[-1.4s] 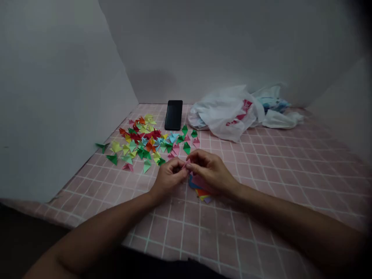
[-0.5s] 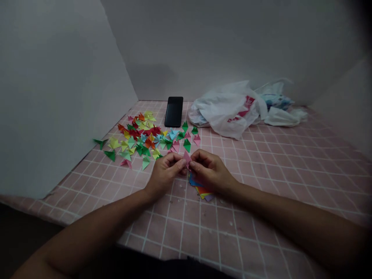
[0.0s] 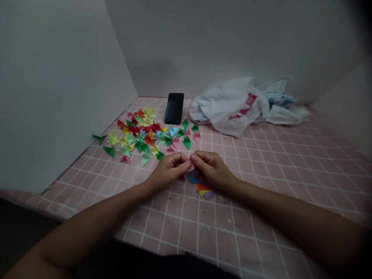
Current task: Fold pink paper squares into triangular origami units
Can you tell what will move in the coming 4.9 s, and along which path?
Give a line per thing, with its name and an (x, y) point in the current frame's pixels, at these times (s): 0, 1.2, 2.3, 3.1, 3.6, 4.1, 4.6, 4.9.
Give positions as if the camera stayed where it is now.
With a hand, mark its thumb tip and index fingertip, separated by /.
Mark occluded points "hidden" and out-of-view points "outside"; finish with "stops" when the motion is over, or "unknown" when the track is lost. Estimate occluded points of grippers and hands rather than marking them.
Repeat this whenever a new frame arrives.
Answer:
pink folded origami paper: (191, 165) (191, 159) (188, 156) (185, 156) (185, 156) (185, 159) stops
left hand: (194, 165)/(187, 169) (192, 159)/(185, 169) (190, 158)/(187, 160) (189, 158)/(182, 157) (189, 159)/(182, 159) (187, 162)/(185, 162) stops
right hand: (189, 158)/(195, 169) (189, 153)/(202, 167) (192, 159)/(192, 161) (191, 159)/(187, 158) (189, 160)/(189, 162) (188, 162)/(187, 164) (187, 165)/(186, 168) (188, 164)/(187, 168)

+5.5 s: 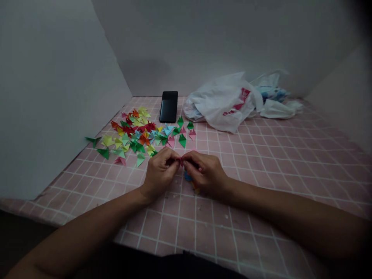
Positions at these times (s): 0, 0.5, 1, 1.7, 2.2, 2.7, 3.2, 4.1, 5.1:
left hand: (178, 160)/(180, 164) (177, 162)/(178, 166) (178, 158)/(177, 161) (177, 160)/(180, 165) (179, 161)/(182, 166) (179, 161)/(182, 167) (181, 157)/(173, 156) stops
right hand: (184, 162)/(182, 166) (185, 164)/(184, 169) (189, 155)/(189, 159) (184, 158)/(190, 161) (185, 162)/(189, 156) (185, 155)/(192, 155) (188, 156)/(190, 153) (186, 162)/(187, 155) (183, 165)/(182, 169)

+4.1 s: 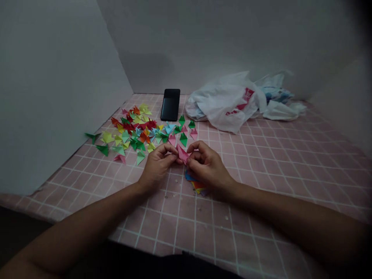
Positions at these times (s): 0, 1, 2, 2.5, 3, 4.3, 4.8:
pink folded origami paper: (183, 155) (181, 152) (182, 160) (183, 163) (183, 163) stops
left hand: (180, 156)/(175, 153) (181, 152)/(176, 155) (182, 152)/(178, 156) (185, 153)/(180, 158) stops
right hand: (187, 161)/(188, 154) (184, 164)/(182, 168) (181, 156)/(187, 160) (181, 156)/(186, 161) (184, 154)/(187, 162) (185, 158)/(189, 163) (183, 158)/(187, 160)

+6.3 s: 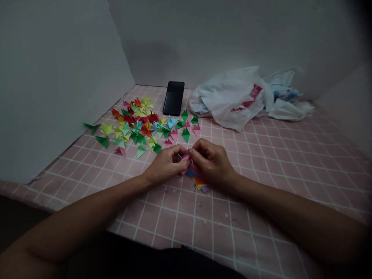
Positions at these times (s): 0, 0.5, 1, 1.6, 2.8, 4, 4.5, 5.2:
left hand: (193, 162)/(190, 160) (191, 154)/(187, 161) (187, 148)/(182, 152) (189, 150)/(182, 155) (190, 153)/(183, 156) stops

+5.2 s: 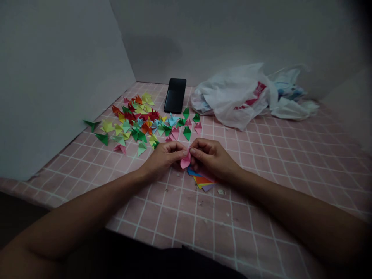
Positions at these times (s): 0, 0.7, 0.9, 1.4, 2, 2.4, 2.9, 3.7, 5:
pink folded origami paper: (185, 160) (186, 160) (186, 162) (186, 165) (191, 149) (186, 146) (186, 147) (186, 147) (184, 144)
left hand: (192, 154)/(186, 156) (192, 155)/(186, 160) (191, 156)/(186, 162) (191, 159)/(187, 163) (197, 160)/(186, 141) (189, 148)/(181, 143) (188, 144)/(179, 139) (187, 145)/(177, 139) (187, 145)/(180, 144)
right hand: (187, 151)/(192, 155) (190, 145)/(195, 154) (186, 150)/(192, 154) (186, 154)/(193, 158) (198, 138)/(201, 146) (192, 143)/(197, 150) (191, 146)/(197, 153) (191, 146)/(197, 153) (186, 152)/(191, 157)

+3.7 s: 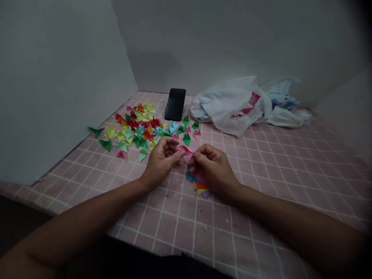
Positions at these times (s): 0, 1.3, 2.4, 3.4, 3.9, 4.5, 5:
pink folded origami paper: (186, 153) (184, 151) (182, 159) (184, 159) stops
left hand: (186, 152)/(178, 146) (187, 152)/(180, 150) (175, 147)/(174, 144) (187, 154)/(182, 153) (186, 152)/(185, 155) stops
right hand: (191, 152)/(197, 159) (186, 158)/(190, 163) (193, 149)/(196, 154) (187, 154)/(189, 157) (185, 158)/(188, 159) (186, 156)/(188, 160) (184, 160)/(188, 161)

